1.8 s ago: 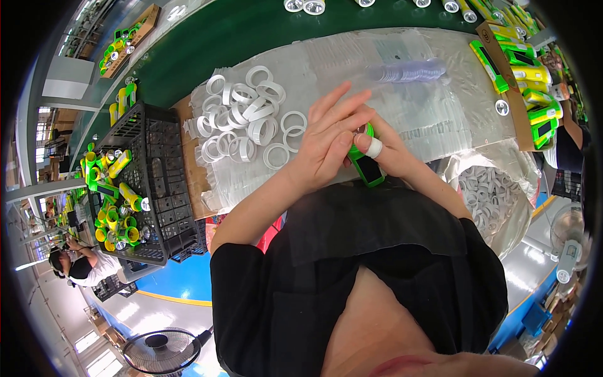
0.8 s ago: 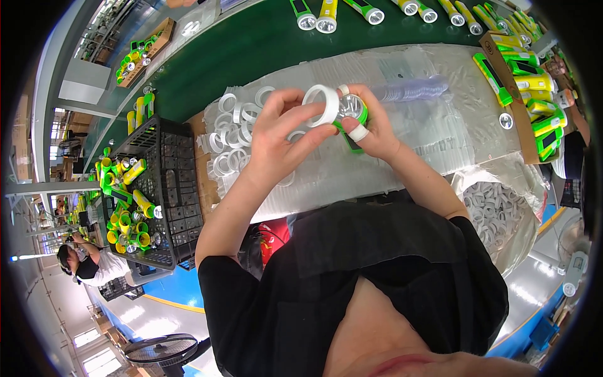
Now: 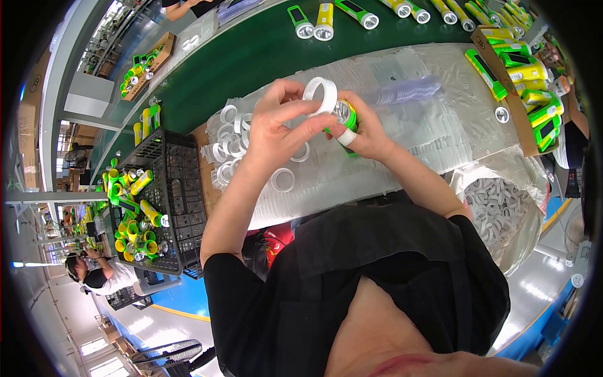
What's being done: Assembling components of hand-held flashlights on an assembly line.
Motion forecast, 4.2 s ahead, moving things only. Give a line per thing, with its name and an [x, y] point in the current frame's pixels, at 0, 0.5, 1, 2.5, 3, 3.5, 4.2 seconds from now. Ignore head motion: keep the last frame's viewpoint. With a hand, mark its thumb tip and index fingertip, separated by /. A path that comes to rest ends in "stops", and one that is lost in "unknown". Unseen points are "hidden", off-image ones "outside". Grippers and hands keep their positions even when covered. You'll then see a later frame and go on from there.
green and yellow flashlight: [345, 121] [344, 129] [342, 136] [358, 134] [361, 142] [359, 141] [345, 176]
white plastic ring: [319, 97] [308, 97] [301, 106] [360, 118] [364, 111] [361, 115] [331, 168]
left hand: [330, 119]/[322, 103] [316, 111]/[307, 101] [312, 121]/[301, 112] [371, 142]/[360, 116] [373, 131]/[360, 110] [369, 128]/[362, 111] [347, 199]/[370, 128]
right hand: [327, 129]/[326, 101] [336, 141]/[331, 109] [331, 158]/[332, 115] [378, 130]/[369, 108] [368, 120]/[383, 92] [359, 122]/[369, 91] [358, 209]/[346, 200]

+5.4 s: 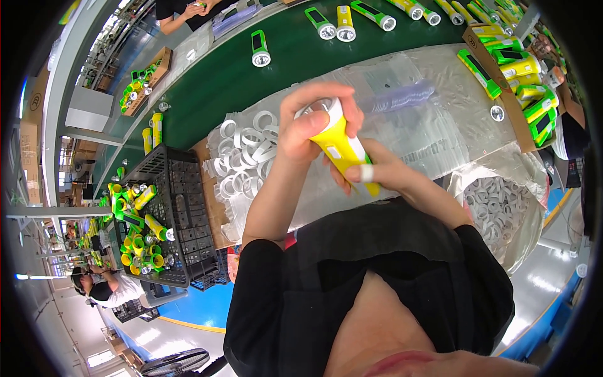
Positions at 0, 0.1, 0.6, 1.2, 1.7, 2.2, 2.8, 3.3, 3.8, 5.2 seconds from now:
green and yellow flashlight: [343, 147] [347, 150] [359, 169] [345, 136] [346, 155] [342, 173] [349, 132] [348, 138] [351, 139] [338, 145]
white plastic ring: [320, 111] [328, 122] [334, 130] [325, 105] [326, 130] [320, 136] [344, 126] [343, 128] [350, 133] [315, 121]
left hand: [324, 119]/[356, 86] [317, 129]/[355, 96] [309, 131]/[353, 105] [324, 103]/[346, 90] [327, 143]/[357, 126] [310, 141]/[344, 128] [366, 136]/[363, 93] [355, 132]/[360, 108] [363, 143]/[365, 122] [331, 141]/[348, 109]
right hand: [350, 174]/[343, 159] [357, 177]/[344, 180] [389, 175]/[360, 197] [347, 152]/[338, 144] [344, 193]/[336, 176] [349, 197]/[343, 200] [340, 159]/[335, 138] [337, 153]/[334, 133] [348, 173]/[339, 163] [345, 179]/[340, 164]

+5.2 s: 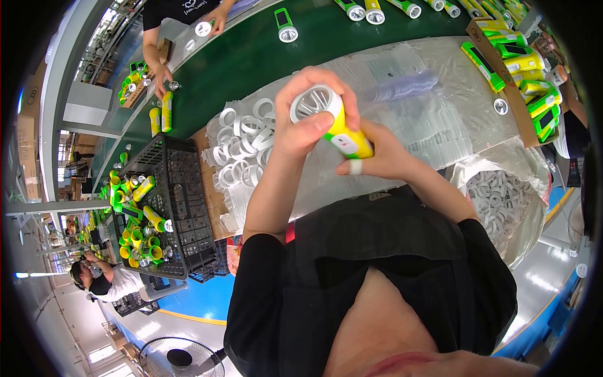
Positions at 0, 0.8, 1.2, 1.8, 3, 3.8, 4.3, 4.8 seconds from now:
green and yellow flashlight: [339, 132] [336, 122] [352, 124] [348, 126] [361, 129] [356, 126] [355, 127] [358, 151]
white plastic ring: [316, 107] [314, 91] [335, 80] [342, 120] [362, 127] [356, 124] [355, 124] [339, 111]
left hand: [333, 127]/[350, 94] [317, 80]/[332, 77] [316, 89]/[323, 75] [358, 143]/[350, 89] [364, 123]/[370, 109] [370, 129]/[364, 103] [372, 130]/[368, 105] [340, 102]/[361, 102]
right hand: [346, 169]/[341, 153] [336, 138]/[335, 131] [372, 104]/[335, 125] [347, 148]/[336, 123] [340, 144]/[345, 117] [337, 146]/[340, 119] [335, 145]/[338, 120] [358, 164]/[340, 157]

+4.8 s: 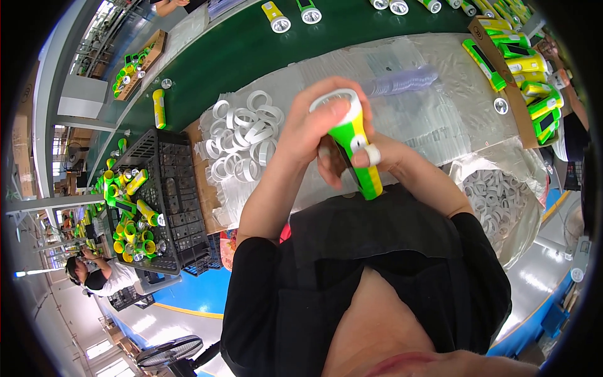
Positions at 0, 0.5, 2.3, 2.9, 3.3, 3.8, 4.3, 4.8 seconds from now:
green and yellow flashlight: [353, 146] [352, 115] [355, 115] [349, 119] [355, 116] [350, 120] [344, 142] [383, 129]
white plastic ring: [334, 104] [335, 72] [356, 110] [345, 116] [351, 113] [346, 118] [329, 105] [370, 81]
left hand: [336, 95]/[358, 95] [284, 53]/[328, 64] [377, 131]/[373, 96] [376, 128]/[369, 106] [366, 116]/[362, 93] [368, 125]/[365, 98] [328, 90]/[350, 93] [322, 66]/[359, 77]
right hand: [353, 159]/[335, 151] [368, 95]/[339, 123] [349, 142]/[347, 112] [334, 140]/[337, 111] [337, 128]/[348, 95] [340, 148]/[337, 120] [340, 143]/[330, 142] [398, 103]/[371, 126]

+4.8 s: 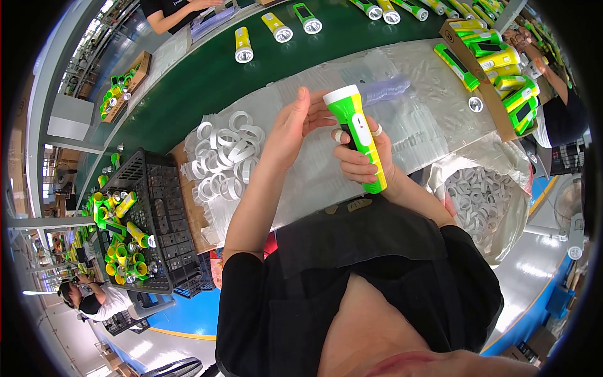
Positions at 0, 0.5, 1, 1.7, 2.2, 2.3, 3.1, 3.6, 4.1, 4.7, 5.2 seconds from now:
green and yellow flashlight: [358, 139] [332, 143] [337, 154] [337, 159] [327, 141] [329, 132] [333, 127] [327, 129] [325, 125] [322, 124] [308, 117]
white plastic ring: [341, 94] [318, 119] [318, 113] [309, 126] [314, 123] [320, 117] [286, 119] stops
left hand: [297, 84]/[334, 92] [334, 118]/[336, 106] [330, 116]/[345, 107] [314, 137]/[336, 113] [335, 131]/[339, 108] [342, 125]/[343, 103] [292, 91]/[295, 82] [316, 111]/[323, 96] [314, 111]/[319, 95] [254, 117]/[239, 114] [277, 116]/[265, 104]
right hand: [372, 113]/[346, 137] [322, 160]/[323, 140] [334, 171]/[329, 174] [351, 181]/[330, 185] [327, 169]/[317, 147] [321, 160]/[316, 136] [318, 146]/[322, 105] [325, 146]/[320, 102] [316, 140]/[315, 104] [310, 123]/[310, 98] [296, 125]/[300, 97]

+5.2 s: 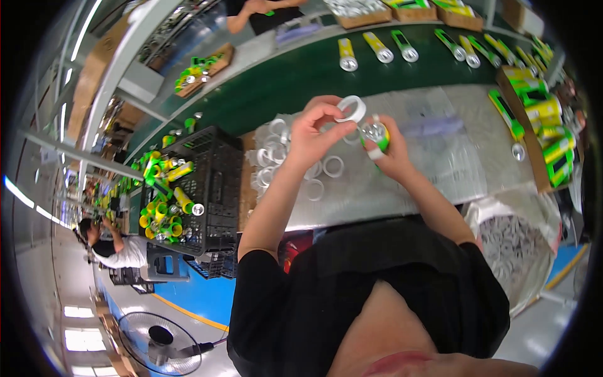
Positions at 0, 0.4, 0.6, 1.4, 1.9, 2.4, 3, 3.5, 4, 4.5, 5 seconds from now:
green and yellow flashlight: [375, 138] [383, 146] [386, 148] [396, 153] [396, 152] [397, 150] [400, 155] [400, 153] [392, 147] [379, 144] [348, 58]
white plastic ring: [350, 109] [373, 133] [374, 135] [402, 134] [406, 132] [407, 122] [412, 121] [409, 121] [393, 124] [354, 112] [347, 70]
left hand: [352, 127]/[344, 115] [377, 155]/[375, 136] [378, 158]/[377, 136] [406, 154]/[396, 133] [409, 151]/[400, 131] [415, 143]/[405, 122] [415, 140]/[405, 123] [414, 141]/[404, 123] [399, 140]/[390, 123] [366, 102]/[373, 94] [394, 77]/[390, 58]
right hand: [364, 141]/[372, 119] [369, 148]/[379, 121] [375, 147]/[380, 118] [417, 138]/[408, 128] [408, 143]/[411, 122] [416, 129]/[410, 118] [403, 132]/[422, 113] [400, 135]/[410, 115] [389, 156]/[401, 123] [389, 162]/[390, 149] [514, 140]/[521, 123]

